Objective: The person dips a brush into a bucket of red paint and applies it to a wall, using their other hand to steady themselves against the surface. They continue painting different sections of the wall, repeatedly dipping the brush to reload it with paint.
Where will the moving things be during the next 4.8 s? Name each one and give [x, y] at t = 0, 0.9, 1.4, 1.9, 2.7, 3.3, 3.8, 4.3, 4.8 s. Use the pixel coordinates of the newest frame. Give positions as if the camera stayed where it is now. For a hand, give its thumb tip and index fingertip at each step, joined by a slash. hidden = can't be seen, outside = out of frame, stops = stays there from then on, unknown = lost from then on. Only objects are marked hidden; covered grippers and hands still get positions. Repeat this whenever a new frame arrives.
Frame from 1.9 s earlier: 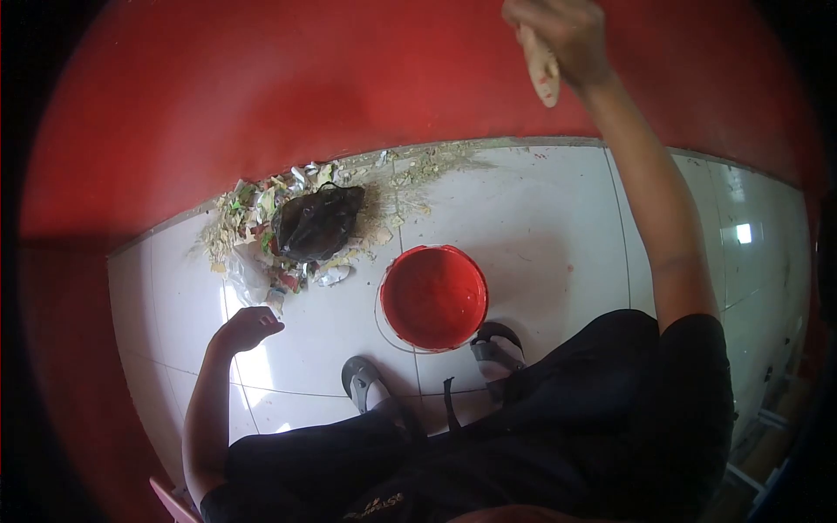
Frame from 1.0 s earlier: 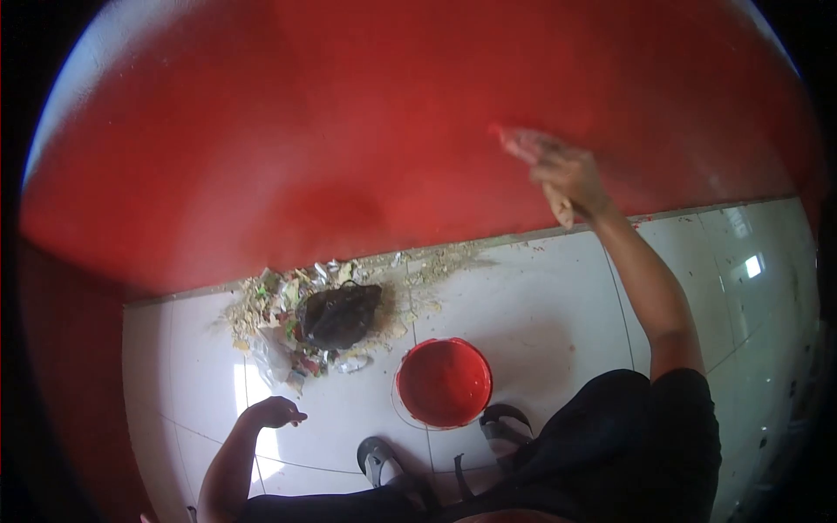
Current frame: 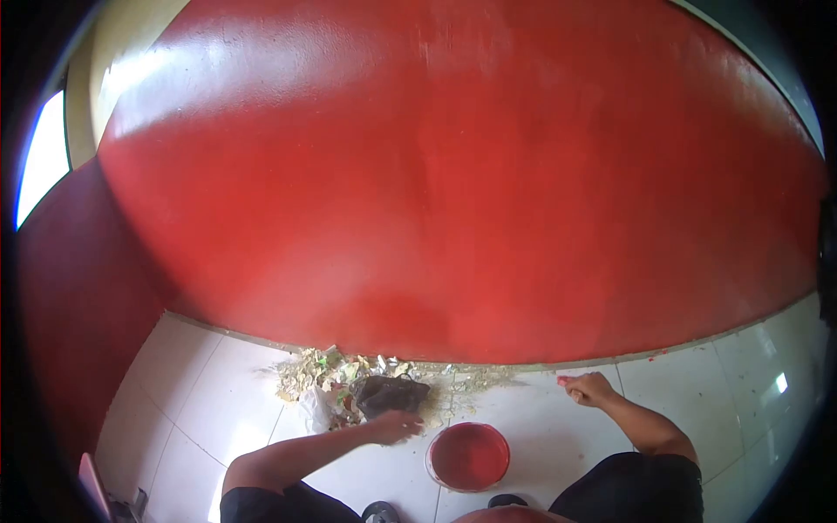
paintbrush with wooden handle: [570, 384] [483, 411] [466, 440] [469, 450] [472, 438] [497, 421] [465, 244] outside outside
left hand: [418, 431]/[420, 424] [433, 460]/[433, 461] [430, 465]/[423, 473] [427, 464]/[427, 470] [424, 464]/[426, 469] [395, 387]/[393, 404] [232, 50]/[229, 57] [239, 6]/outside [250, 28]/outside
right hand: [567, 389]/[568, 392] [488, 423]/[492, 420] [469, 450]/[472, 449] [477, 458]/[475, 458] [480, 443]/[483, 440] [503, 414]/[515, 404] [473, 243]/[495, 238] outside outside

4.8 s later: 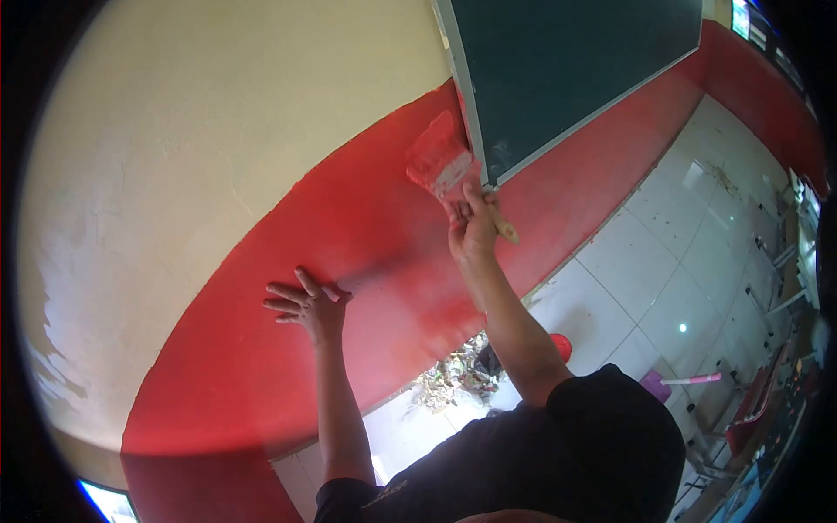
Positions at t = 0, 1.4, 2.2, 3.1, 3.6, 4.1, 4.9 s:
paintbrush with wooden handle: [456, 178] [442, 205] [450, 144] [462, 208] [472, 190] [484, 249] [476, 225]
left hand: [343, 292]/[292, 266] [351, 297]/[314, 264] [359, 293]/[308, 263] [375, 284]/[321, 247] [376, 285]/[320, 248] unknown
right hand: [470, 185]/[486, 195] [454, 203]/[470, 212] [461, 149]/[481, 160] [467, 203]/[484, 214] [481, 182]/[491, 192] [488, 243]/[498, 246] [481, 220]/[493, 226]

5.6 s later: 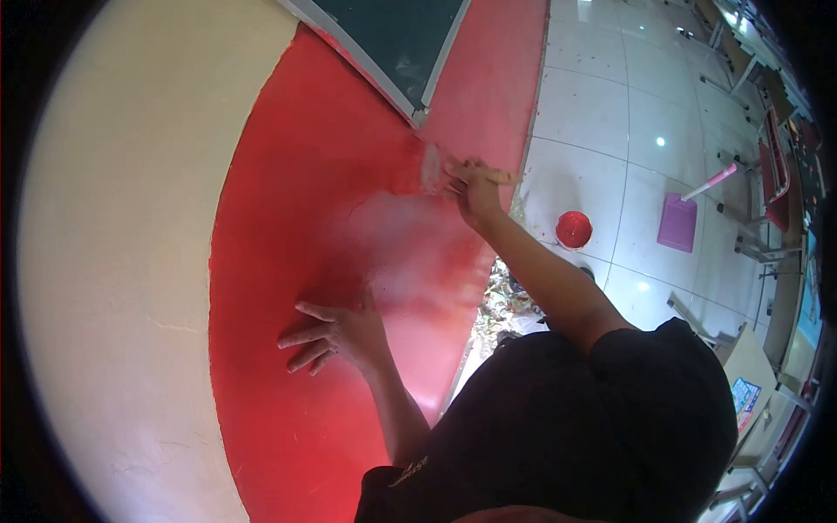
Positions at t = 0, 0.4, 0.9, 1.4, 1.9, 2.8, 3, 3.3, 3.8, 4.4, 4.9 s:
paintbrush with wooden handle: [447, 171] [457, 165] [465, 178] [470, 196] [366, 131] [375, 172] [416, 186] [357, 143] [350, 134] [342, 126] [326, 128]
left hand: [371, 283]/[292, 302] [375, 286]/[294, 302] [374, 286]/[292, 302] [372, 288]/[293, 302] [361, 295]/[298, 294] [361, 304]/[291, 303] [358, 289]/[278, 306] [358, 280]/[278, 294] stops
right hand: [449, 168]/[465, 164] [456, 162]/[471, 160] [469, 173]/[482, 177] [479, 192]/[487, 190] [369, 130]/[402, 121] [379, 162]/[406, 162] [420, 177]/[446, 180] [363, 140]/[393, 142] [361, 128]/[394, 125] [357, 115]/[394, 114] [338, 119]/[378, 113]

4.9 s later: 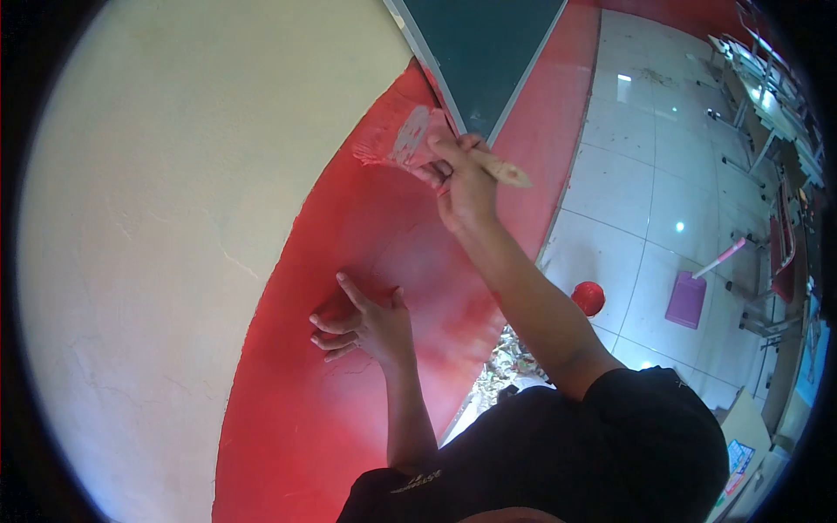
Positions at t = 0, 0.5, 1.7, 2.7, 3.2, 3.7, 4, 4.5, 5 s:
paintbrush with wooden handle: [430, 144] [429, 158] [506, 239] [478, 197] [495, 249] [506, 254] [495, 228] [519, 271] [500, 259]
left hand: [399, 290]/[335, 272] [398, 290]/[336, 272] [400, 291]/[338, 271] [405, 286]/[335, 272] [426, 291]/[344, 275] [426, 304]/[367, 274] stops
right hand: [444, 139]/[470, 144] [435, 152]/[458, 158] [500, 230]/[509, 229] [476, 199]/[485, 196] [491, 250]/[497, 251] [503, 253]/[513, 258] [488, 230]/[492, 231] [514, 270]/[521, 272] [504, 260]/[512, 263]

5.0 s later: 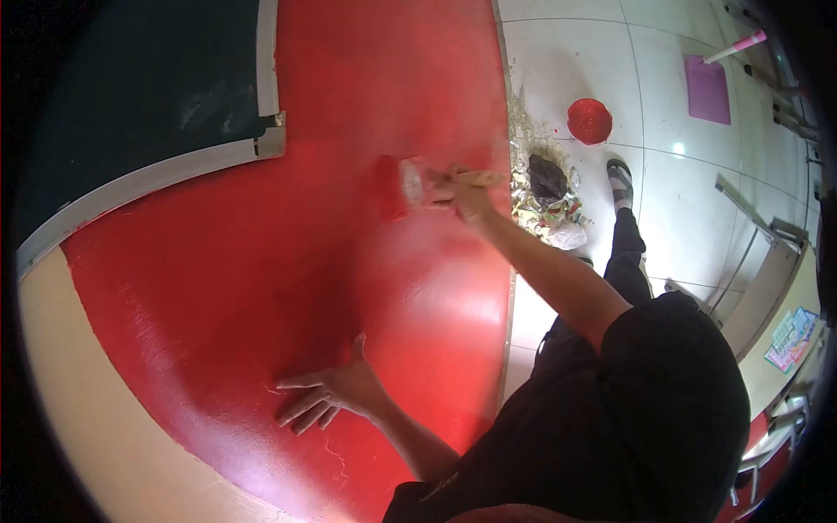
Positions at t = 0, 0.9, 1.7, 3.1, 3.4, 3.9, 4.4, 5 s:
paintbrush with wooden handle: [429, 184] [460, 153] [359, 249] [269, 353] [296, 317] [203, 394] [182, 455] [201, 452]
left hand: [363, 331]/[275, 388] [362, 333]/[274, 385] [365, 366]/[289, 375] [331, 384]/[274, 430] unknown
right hand: [435, 184]/[449, 178] [456, 151]/[466, 150] [365, 258]/[380, 272] [304, 356]/[305, 346] [330, 319]/[326, 317] [242, 405]/[235, 403] [211, 468]/[204, 456] [237, 465]/[219, 455]

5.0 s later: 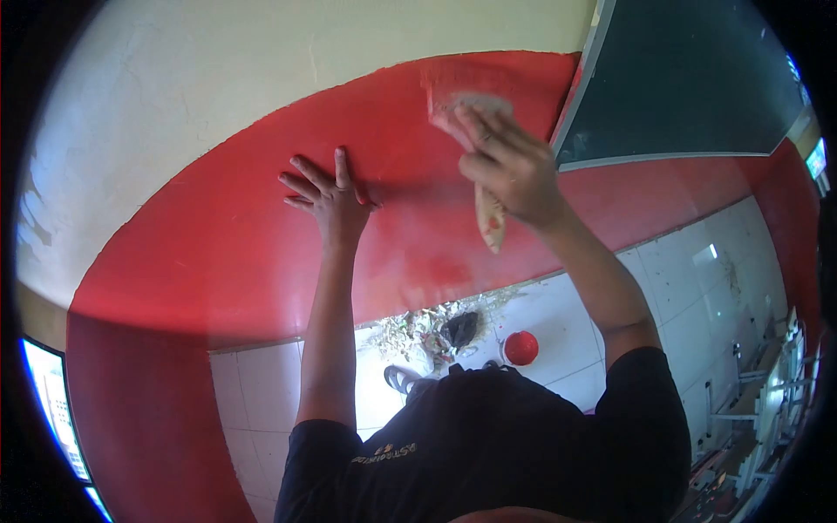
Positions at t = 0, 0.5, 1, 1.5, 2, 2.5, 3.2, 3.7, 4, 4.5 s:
paintbrush with wooden handle: [477, 141] [479, 133] [458, 150] [445, 162] [434, 179] [434, 175] [519, 341] [544, 370] [537, 350] [529, 350]
right hand: [467, 171]/[478, 160] [470, 163]/[478, 156] [462, 177]/[461, 172] [447, 192]/[449, 186] [437, 204]/[443, 198] [441, 179]/[452, 187] [518, 341]/[519, 342] [548, 365]/[544, 368] [535, 351]/[537, 349] [525, 351]/[528, 349]

